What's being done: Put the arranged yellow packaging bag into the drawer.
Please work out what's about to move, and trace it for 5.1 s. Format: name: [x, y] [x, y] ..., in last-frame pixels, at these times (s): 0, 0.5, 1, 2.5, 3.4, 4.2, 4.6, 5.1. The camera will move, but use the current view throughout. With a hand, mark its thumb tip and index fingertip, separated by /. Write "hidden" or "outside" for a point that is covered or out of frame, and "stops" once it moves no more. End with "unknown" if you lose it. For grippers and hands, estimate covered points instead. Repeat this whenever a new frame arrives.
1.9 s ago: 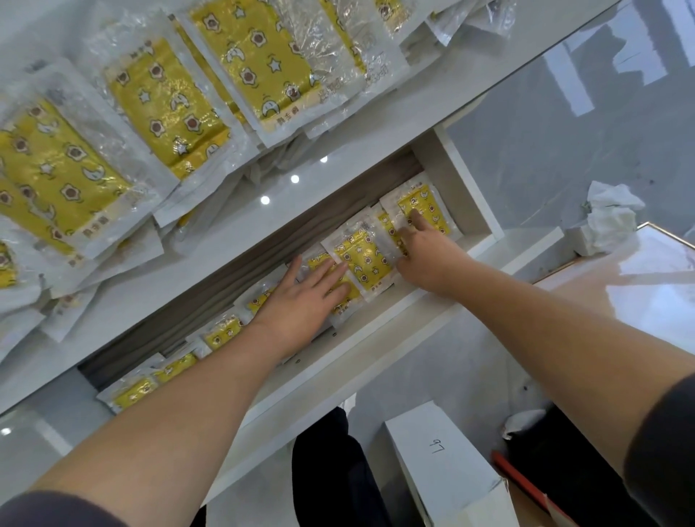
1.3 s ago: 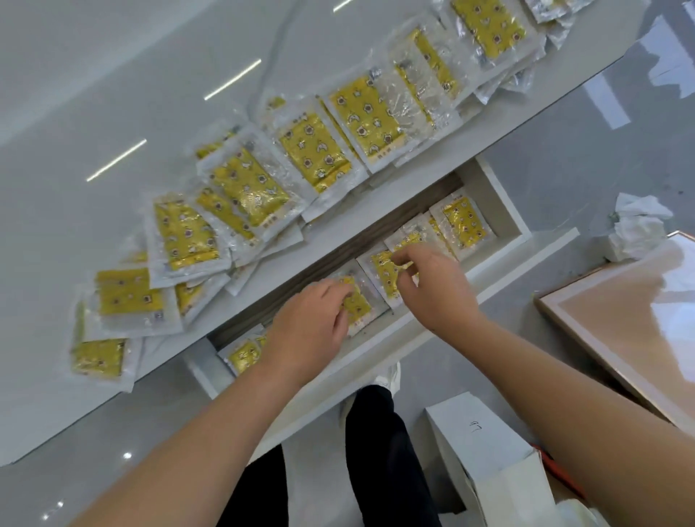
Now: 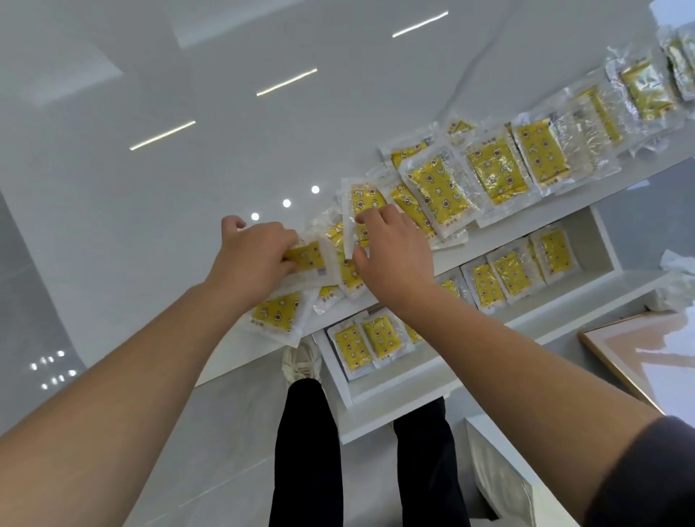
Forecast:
yellow patterned packet: [303, 260] [212, 296] [187, 289] [356, 231] [403, 316] [379, 340] [363, 342] hidden
yellow patterned packet: [278, 311] [275, 309] [277, 291] hidden hidden hidden hidden hidden
yellow patterned packet: [440, 190] [440, 190] [440, 190] [418, 194] [470, 194] [430, 312] [418, 316] [450, 306]
left hand: [293, 252]/[285, 256] [213, 287]/[205, 296] [192, 287]/[174, 298] [357, 220]/[353, 228] [395, 303]/[399, 301] [378, 330]/[363, 334] [356, 358]/[330, 352] [381, 331]/[374, 303]
right hand: [360, 240]/[361, 213] [300, 291]/[251, 272] [292, 278]/[284, 268] [419, 191]/[438, 186] [469, 193]/[505, 203] [428, 310]/[432, 296] [422, 312]/[424, 300] [451, 305]/[457, 296]

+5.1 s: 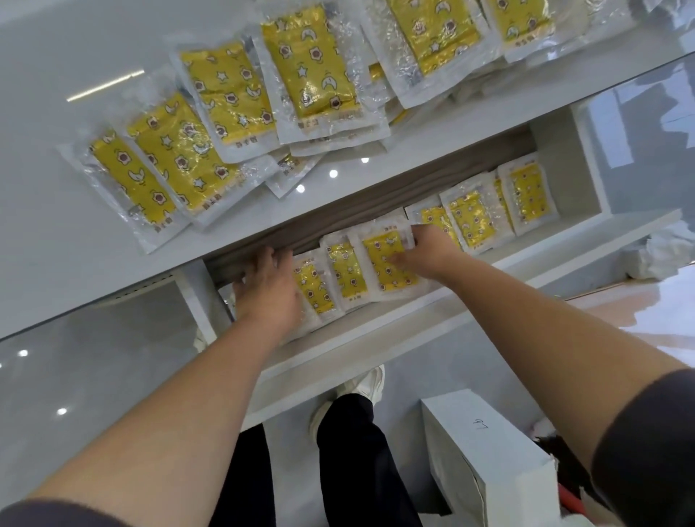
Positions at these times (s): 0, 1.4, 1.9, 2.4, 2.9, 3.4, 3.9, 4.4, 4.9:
yellow patterned packet: [389, 259] [351, 261] stops
yellow patterned packet: [309, 62] [305, 44] [314, 53] [331, 31] outside outside outside outside [570, 195]
yellow patterned packet: [228, 93] [228, 93] [228, 93] [222, 66] [85, 35] [66, 109] [104, 140] [147, 121] [437, 257]
left hand: [296, 291]/[287, 254] [283, 32]/outside outside [210, 45]/[187, 38] outside [115, 77]/[120, 77] [121, 90]/[121, 93] [203, 60]/[197, 70] [431, 209]/[425, 219]
right hand: [388, 256]/[400, 246] [297, 74]/[359, 27] [309, 65]/[328, 71] [332, 49]/[348, 79] outside outside outside outside/[418, 25] [562, 197]/[562, 197]

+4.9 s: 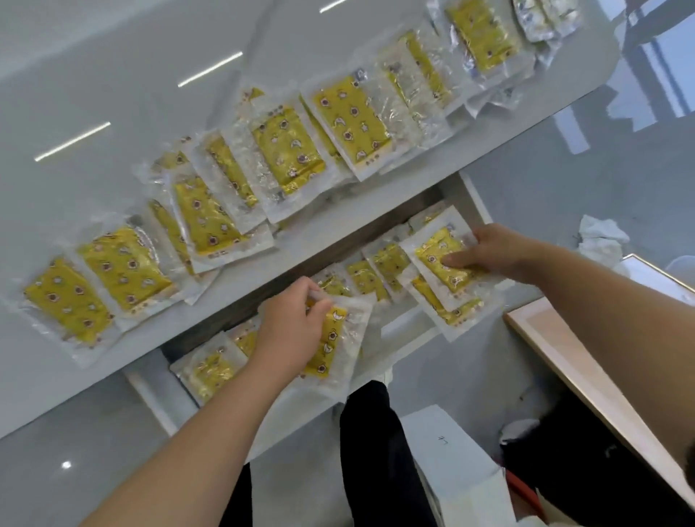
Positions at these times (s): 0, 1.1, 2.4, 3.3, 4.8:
yellow patterned packet: [446, 260] [439, 235] [435, 230] stops
yellow patterned packet: [329, 339] [357, 291] [390, 268] [379, 274] [379, 274]
left hand: [327, 292]/[324, 301] [353, 252]/[350, 253] [376, 239]/[364, 242] [349, 290]/[355, 295] [305, 122]/[271, 101]
right hand: [441, 262]/[449, 256] [421, 226]/[426, 235] [435, 253]/[426, 236] [392, 240]/[380, 243] [357, 113]/[385, 78]

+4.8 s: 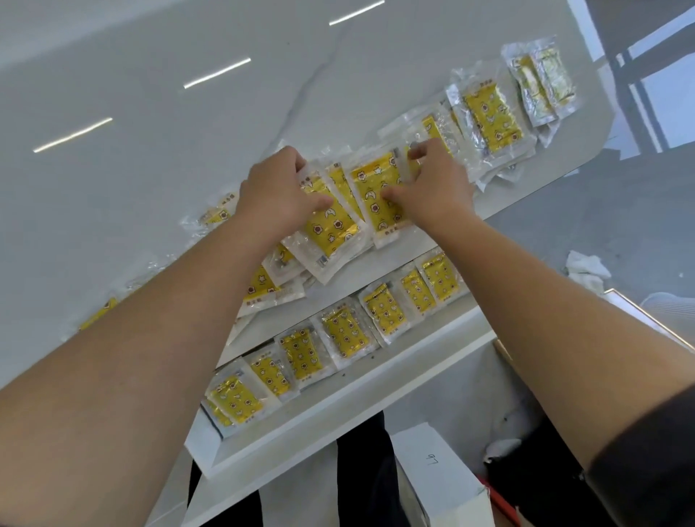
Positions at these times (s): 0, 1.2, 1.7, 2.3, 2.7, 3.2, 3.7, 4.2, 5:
yellow patterned packet: [328, 219] [303, 359] [312, 387] [287, 412] [326, 373] [345, 346] [327, 364] [274, 396] [234, 421]
yellow patterned packet: [380, 192] [352, 317] [363, 332] [416, 317] [448, 299] [399, 302] [388, 317] [340, 347] [314, 356]
left hand: [337, 193]/[308, 173] [313, 326]/[313, 290] [318, 356]/[327, 312] [296, 378]/[300, 352] [320, 350]/[322, 330] [337, 324]/[339, 299] [320, 348]/[330, 301] [272, 375]/[269, 365] [248, 368]/[246, 341]
right hand: [381, 185]/[407, 155] [361, 299]/[350, 297] [361, 334]/[353, 315] [405, 305]/[409, 294] [437, 289]/[453, 272] [395, 293]/[414, 267] [394, 312]/[395, 290] [342, 339]/[360, 305] [307, 352]/[308, 334]

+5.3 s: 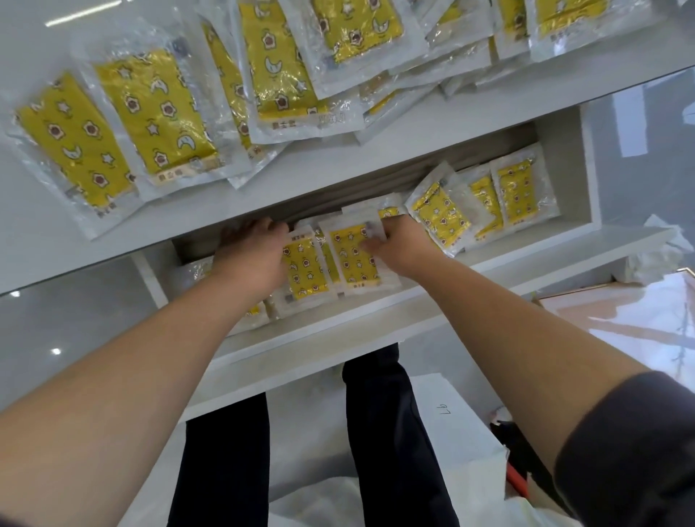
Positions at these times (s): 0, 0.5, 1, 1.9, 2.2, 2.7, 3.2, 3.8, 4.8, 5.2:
yellow patterned packet: [355, 255] [392, 238] stops
left hand: [276, 256]/[283, 228] [359, 227]/[361, 193] [394, 223]/[396, 190] outside outside outside outside outside outside outside
right hand: [360, 240]/[371, 245] [450, 218]/[440, 175] [454, 204]/[439, 168] outside outside outside outside outside outside outside

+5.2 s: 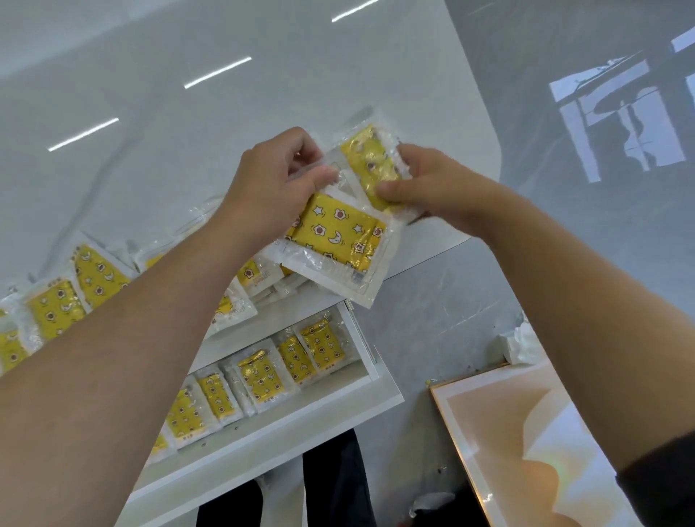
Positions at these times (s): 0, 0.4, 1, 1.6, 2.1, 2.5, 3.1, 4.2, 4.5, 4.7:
yellow patterned packet: [338, 231] [379, 196] [409, 171] [431, 153] [437, 161] [458, 160] [407, 351] [357, 344] [296, 360] [291, 361]
yellow patterned packet: [370, 163] [417, 169] [356, 191] [323, 167] [365, 162] [376, 137] [328, 375] [272, 374] [243, 384] [233, 391]
left hand: [339, 168]/[319, 171] [332, 112]/[333, 148] [347, 164]/[337, 176] [334, 155]/[320, 173] [364, 151]/[344, 164] [381, 128]/[366, 133] [328, 372]/[332, 370] [270, 363]/[274, 369] [238, 379]/[236, 380] [229, 385]/[225, 391]
right hand: [371, 187]/[368, 177] [370, 209]/[365, 202] [414, 179]/[403, 170] [427, 166]/[419, 157] [433, 175]/[431, 167] [448, 177]/[440, 161] [382, 371]/[373, 337] [353, 356]/[352, 346] [295, 370]/[306, 354] [290, 370]/[312, 345]

